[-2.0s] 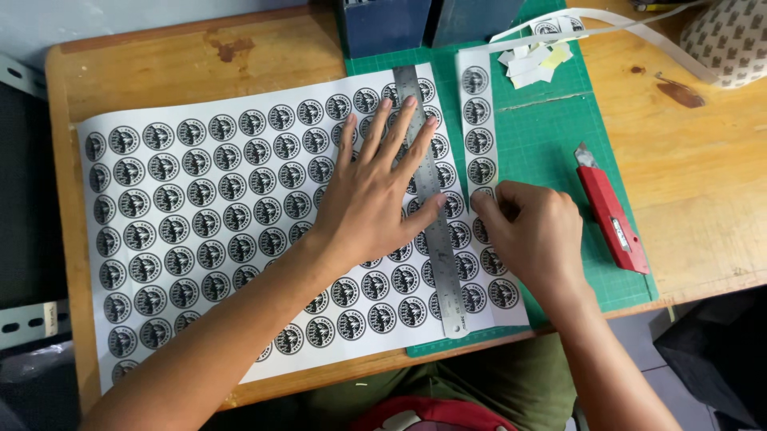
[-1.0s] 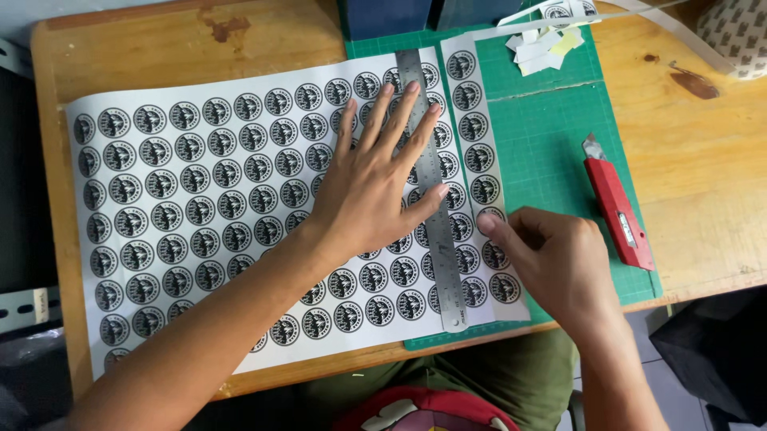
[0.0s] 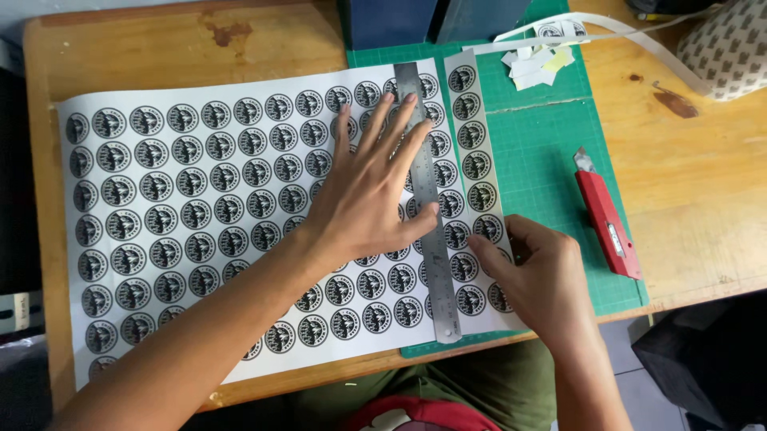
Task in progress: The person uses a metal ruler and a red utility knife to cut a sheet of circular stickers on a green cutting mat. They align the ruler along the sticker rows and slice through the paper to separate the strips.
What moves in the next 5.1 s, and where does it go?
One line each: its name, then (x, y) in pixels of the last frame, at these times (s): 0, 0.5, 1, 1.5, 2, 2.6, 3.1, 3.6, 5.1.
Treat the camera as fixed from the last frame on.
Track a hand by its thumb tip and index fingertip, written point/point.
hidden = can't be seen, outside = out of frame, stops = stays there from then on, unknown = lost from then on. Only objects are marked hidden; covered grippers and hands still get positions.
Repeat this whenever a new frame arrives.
metal ruler: (427, 201) (427, 205) (431, 201) (442, 203) (447, 205) (451, 199) (446, 197) (440, 197) (427, 213)
single-column sticker strip: (479, 187) (479, 191) (479, 187) (479, 184) (483, 185) (481, 183) (479, 181) (460, 193) (443, 183)
left hand: (444, 208)/(432, 122) (443, 208)/(430, 127) (457, 238)/(432, 140) (469, 264)/(447, 144) (475, 268)/(453, 151) (478, 288)/(462, 163) (471, 287)/(455, 161) (471, 248)/(450, 150) (455, 256)/(457, 153)
right hand: (473, 240)/(514, 268) (473, 238)/(504, 260) (491, 247)/(502, 205) (495, 256)/(476, 240) (501, 270)/(479, 248) (503, 267)/(494, 246) (529, 288)/(534, 250) (517, 326)/(522, 271) (466, 402)/(480, 311)

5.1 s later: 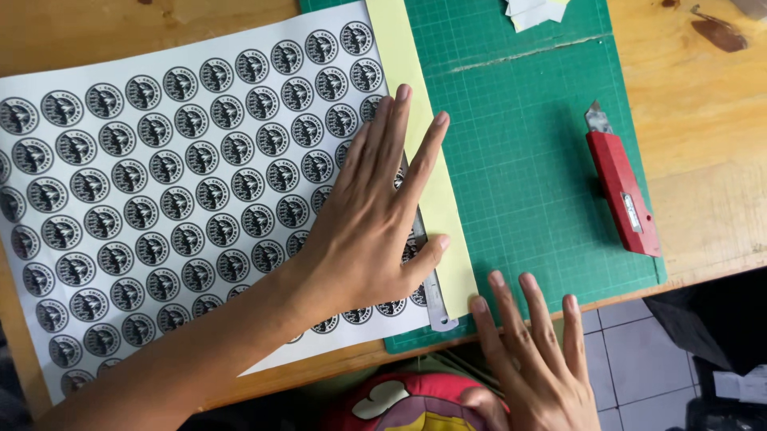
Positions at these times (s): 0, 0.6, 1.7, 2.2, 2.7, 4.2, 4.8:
metal ruler: (411, 192) (422, 177) (413, 172) (395, 177) stops
single-column sticker strip: (428, 156) (440, 156) (477, 155) (476, 152) (477, 154) (475, 148) (473, 149)
left hand: (446, 238)/(441, 120) (481, 258)/(435, 113) (453, 205)/(435, 112) (466, 210)/(441, 112) (463, 208)/(443, 113) (466, 210)/(448, 116) (456, 207)/(439, 112)
right hand: (458, 403)/(475, 301) (486, 285)/(516, 224) (486, 265)/(495, 283) (482, 249)/(514, 268) (484, 262)/(492, 277) (491, 263)/(542, 275) (469, 207)/(492, 233)

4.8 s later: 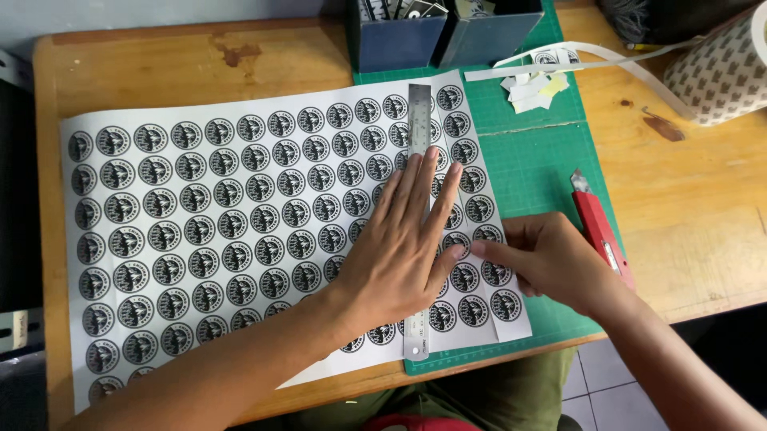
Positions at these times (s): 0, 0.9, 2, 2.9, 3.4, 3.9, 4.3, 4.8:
single-column sticker strip: (477, 201) (489, 202) (479, 200) (514, 205) (509, 205) (516, 193) (514, 199) (514, 199)
left hand: (466, 245)/(458, 168) (465, 244)/(445, 169) (463, 245)/(445, 170) (459, 243)/(443, 171) (453, 246)/(451, 169) (426, 241)/(448, 162) (411, 266)/(420, 169) (425, 268)/(419, 158)
right hand: (473, 249)/(493, 272) (475, 252)/(523, 276) (488, 288)/(510, 315) (518, 293)/(516, 297) (515, 295)/(510, 240) (532, 267)/(539, 209) (535, 280)/(531, 229) (584, 251)/(602, 226)

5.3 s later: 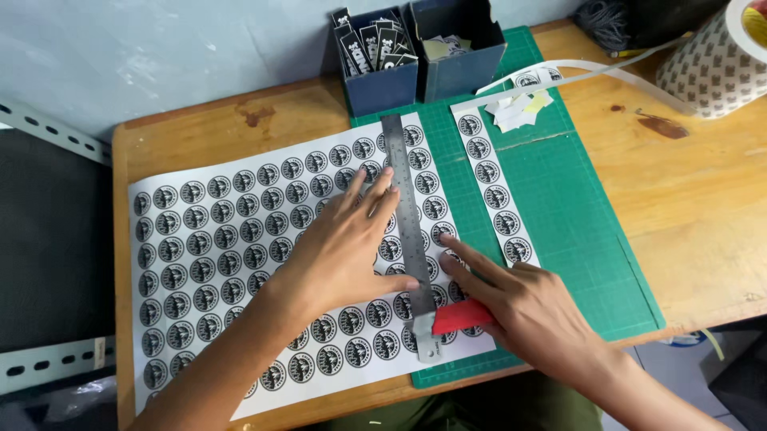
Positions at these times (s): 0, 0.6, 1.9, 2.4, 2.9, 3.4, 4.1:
metal ruler: (411, 237) (432, 235) (430, 227) (436, 231) (436, 229) stops
red utility knife: (465, 316) (485, 311) (478, 341) (484, 354) (515, 329) (575, 259) (535, 300)
large sheet of round stickers: (301, 268) (326, 266) (327, 257) (328, 248) stops
left hand: (419, 288)/(397, 184) (442, 284)/(418, 173) (441, 252)/(416, 159) (443, 253)/(416, 158) (445, 250)/(417, 158) (442, 250)/(416, 158) (443, 247)/(415, 152)
right hand: (494, 307)/(443, 261) (510, 317)/(462, 255) (472, 355)/(457, 285) (479, 376)/(462, 299) (513, 314)/(490, 277) (543, 247)/(536, 236) (503, 283)/(497, 257)

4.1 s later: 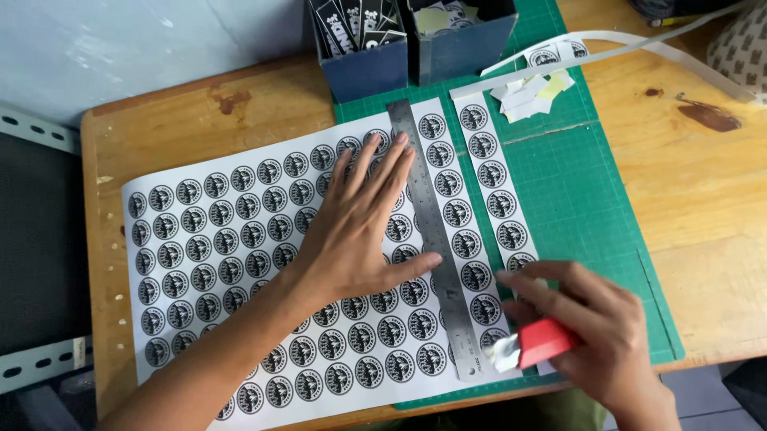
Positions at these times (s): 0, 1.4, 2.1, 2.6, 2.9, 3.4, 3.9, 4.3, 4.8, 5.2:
red utility knife: (543, 342) (501, 376) outside outside outside outside outside (526, 429) outside outside
left hand: (440, 263)/(410, 148) (440, 264)/(409, 149) (447, 265)/(412, 152) (445, 268)/(414, 156) (454, 293)/(415, 155) stops
right hand: (507, 306)/(501, 279) (479, 369)/(461, 316) (482, 394)/(476, 361) (482, 383)/(479, 357) (484, 384)/(491, 370) (489, 381)/(490, 369) (489, 382)/(487, 366) (483, 385)/(484, 368) (486, 381)/(486, 366) (489, 380)/(486, 364)

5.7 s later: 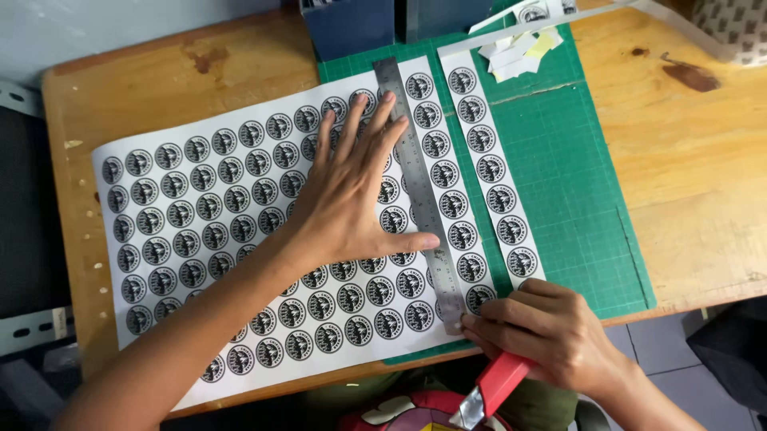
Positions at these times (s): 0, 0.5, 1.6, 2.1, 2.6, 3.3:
red utility knife: (497, 382) (491, 385) (484, 389) (485, 388) (492, 385) (490, 362)
left hand: (435, 248)/(404, 115) (425, 243)/(404, 116) (431, 264)/(409, 116) (430, 261)/(409, 114) (431, 258)/(410, 116) (438, 264)/(408, 122)
right hand: (474, 340)/(466, 324) (481, 350)/(466, 332) (492, 353)/(467, 322) (488, 351)/(465, 323) (484, 354)/(465, 320) (468, 347)/(473, 329)

